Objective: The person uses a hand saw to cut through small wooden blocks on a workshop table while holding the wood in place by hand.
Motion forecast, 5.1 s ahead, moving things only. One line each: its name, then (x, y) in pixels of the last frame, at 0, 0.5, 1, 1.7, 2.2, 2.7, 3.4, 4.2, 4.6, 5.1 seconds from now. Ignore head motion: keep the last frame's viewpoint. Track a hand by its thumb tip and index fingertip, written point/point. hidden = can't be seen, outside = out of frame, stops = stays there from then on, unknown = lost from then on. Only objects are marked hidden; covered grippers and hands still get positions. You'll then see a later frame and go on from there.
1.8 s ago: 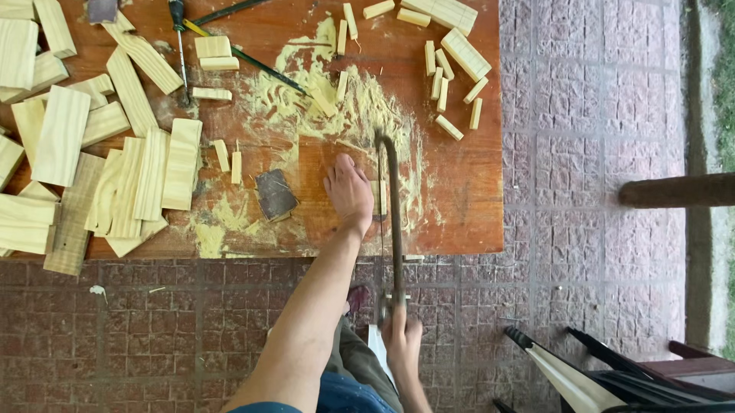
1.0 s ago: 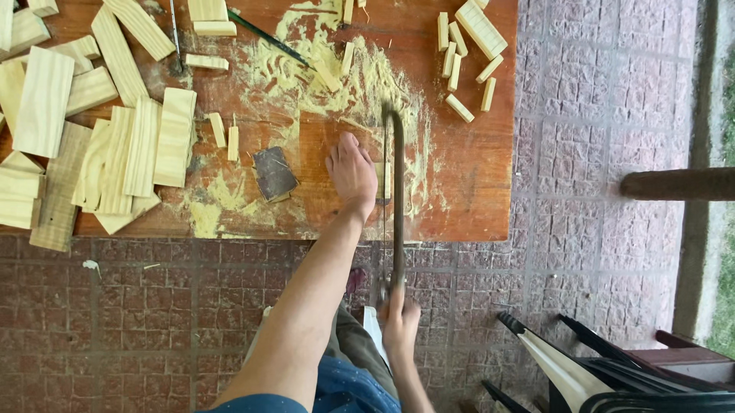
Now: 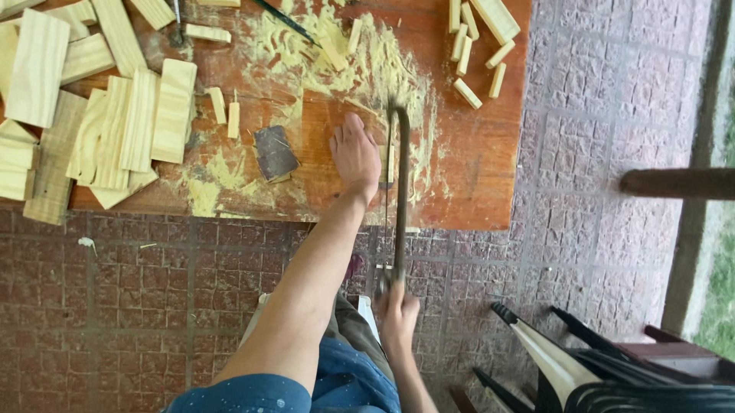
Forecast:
metal hacksaw: (402, 201) (405, 155) (405, 187) (410, 153) (403, 172) (407, 213) (410, 194) (402, 210) (405, 210) (408, 171)
right hand: (399, 282)/(379, 318) (400, 239)/(381, 276) (402, 270)/(384, 311) (407, 235)/(385, 272) (399, 254)/(386, 288) (404, 294)/(394, 328) (405, 271)/(387, 306) (400, 292)/(389, 326) (402, 291)/(393, 326) (407, 246)/(375, 269)

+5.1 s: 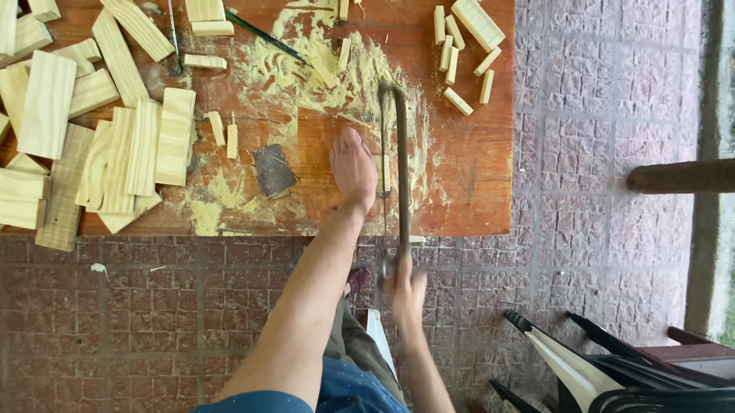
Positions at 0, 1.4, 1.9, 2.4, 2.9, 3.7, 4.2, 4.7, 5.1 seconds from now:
metal hacksaw: (403, 181) (407, 175) (466, 216) (465, 210) (459, 192) (419, 177) (396, 170) stops
small pine block with cut lines: (380, 174) (378, 174) (374, 170) (376, 156) (367, 152) (369, 168) (366, 172) (372, 172) (374, 171)
left hand: (365, 146)/(361, 146) (358, 140)/(360, 148) (380, 166)/(367, 141) (366, 162)/(377, 147) (362, 165)/(364, 139) (362, 193)/(368, 149) (362, 195)/(365, 155) (371, 146)/(368, 151) (359, 138)/(358, 137)
right hand: (407, 255)/(377, 280) (413, 257)/(397, 298) (468, 301)/(459, 336) (473, 298)/(468, 337) (464, 280)/(456, 318) (429, 265)/(419, 301) (410, 249)/(400, 284) (407, 237)/(395, 286) (411, 239)/(398, 282)

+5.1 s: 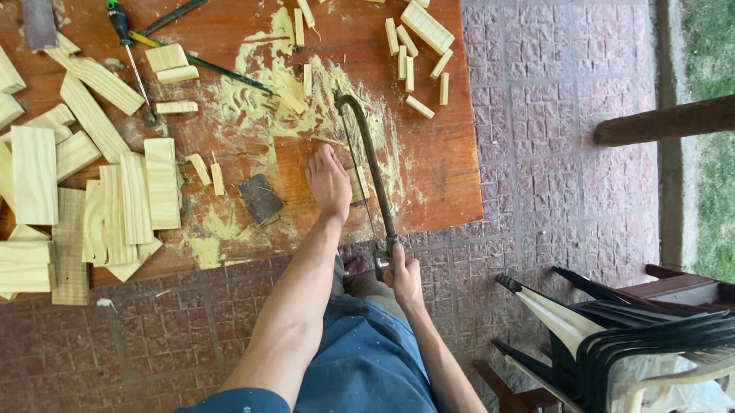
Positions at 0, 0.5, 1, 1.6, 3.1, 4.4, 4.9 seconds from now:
metal hacksaw: (376, 178) (373, 180) (376, 171) (367, 184) (386, 214) (388, 219) (384, 206)
right hand: (396, 244)/(390, 283) (394, 249)/(387, 287) (395, 236)/(386, 278) (363, 276)/(368, 273) (386, 297)/(387, 300) (382, 305)/(386, 308) (388, 288)/(380, 294)

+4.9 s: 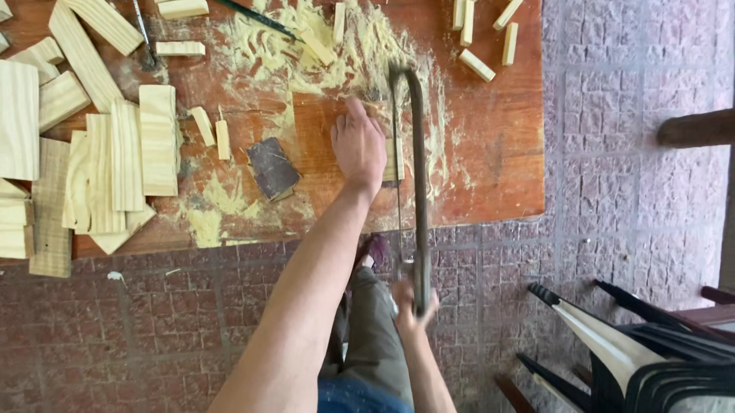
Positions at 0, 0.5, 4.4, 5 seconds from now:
metal hacksaw: (419, 189) (422, 179) (415, 167) (437, 223)
left hand: (370, 121)/(364, 112) (368, 122)/(359, 107) (373, 109)/(368, 105) (365, 106)/(364, 101)
right hand: (417, 289)/(407, 295) (409, 289)/(401, 302) (400, 274)/(397, 282) (430, 321)/(433, 340)

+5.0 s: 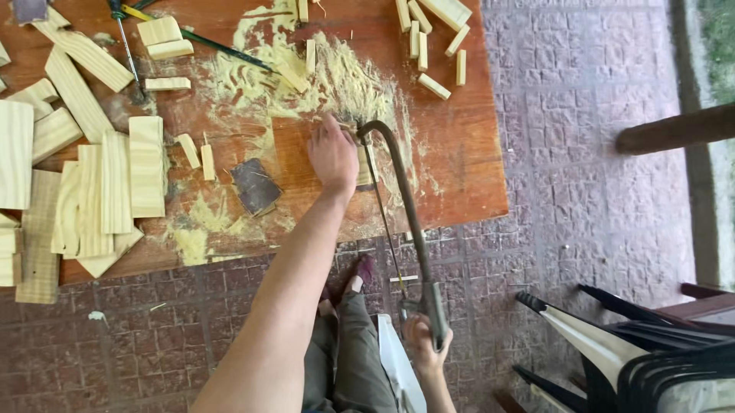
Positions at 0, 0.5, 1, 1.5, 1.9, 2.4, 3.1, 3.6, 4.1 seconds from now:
metal hacksaw: (415, 229) (455, 214) (463, 228) (508, 183) (504, 193) (481, 184) (440, 205) (399, 212) (390, 214)
small pine block with cut lines: (362, 168) (361, 167) (355, 164) (360, 154) (356, 151) (344, 179) (351, 178) (351, 185) (349, 185)
left hand: (340, 127)/(339, 122) (339, 130)/(335, 121) (362, 150)/(347, 138) (358, 160)/(357, 135) (345, 160)/(356, 138) (341, 191)/(342, 153) (354, 202)/(349, 155) (352, 209)/(349, 162) (354, 208)/(349, 162)
right hand: (415, 323)/(420, 342) (448, 317)/(456, 343) (488, 327)/(492, 349) (514, 293)/(528, 321) (512, 289)/(526, 319) (530, 296)/(516, 319) (461, 321)/(457, 344) (402, 312)/(403, 340) (392, 310)/(391, 333)

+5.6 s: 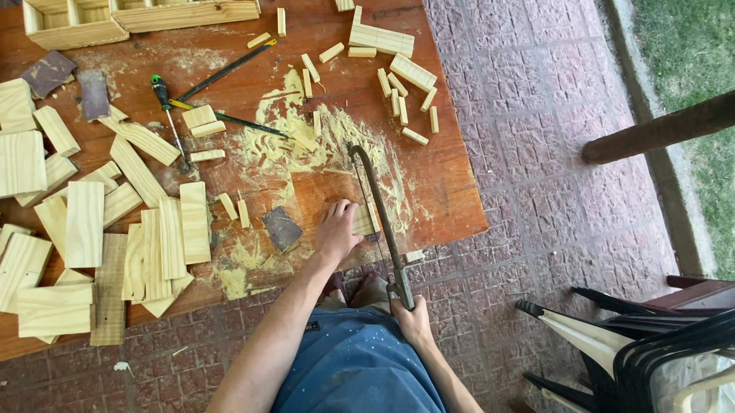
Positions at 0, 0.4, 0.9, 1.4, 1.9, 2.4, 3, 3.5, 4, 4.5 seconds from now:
metal hacksaw: (386, 227) (392, 238) (395, 256) (397, 248) (401, 244) (396, 249) (390, 249) (386, 243) (399, 256) (397, 256)
left hand: (364, 239)/(356, 204) (364, 237)/(356, 203) (364, 236)/(356, 204) (370, 238)/(358, 203) (362, 242)/(360, 196) (365, 238)/(357, 206) (353, 187)/(353, 190) stops
right hand: (394, 302)/(399, 315) (398, 317)/(406, 330) (403, 333)/(412, 352) (404, 326)/(412, 341) (409, 323)/(415, 340) (404, 330)/(414, 346) (396, 326)/(406, 349) (396, 317)/(406, 339) (406, 337)/(409, 348) (410, 332)/(425, 353)

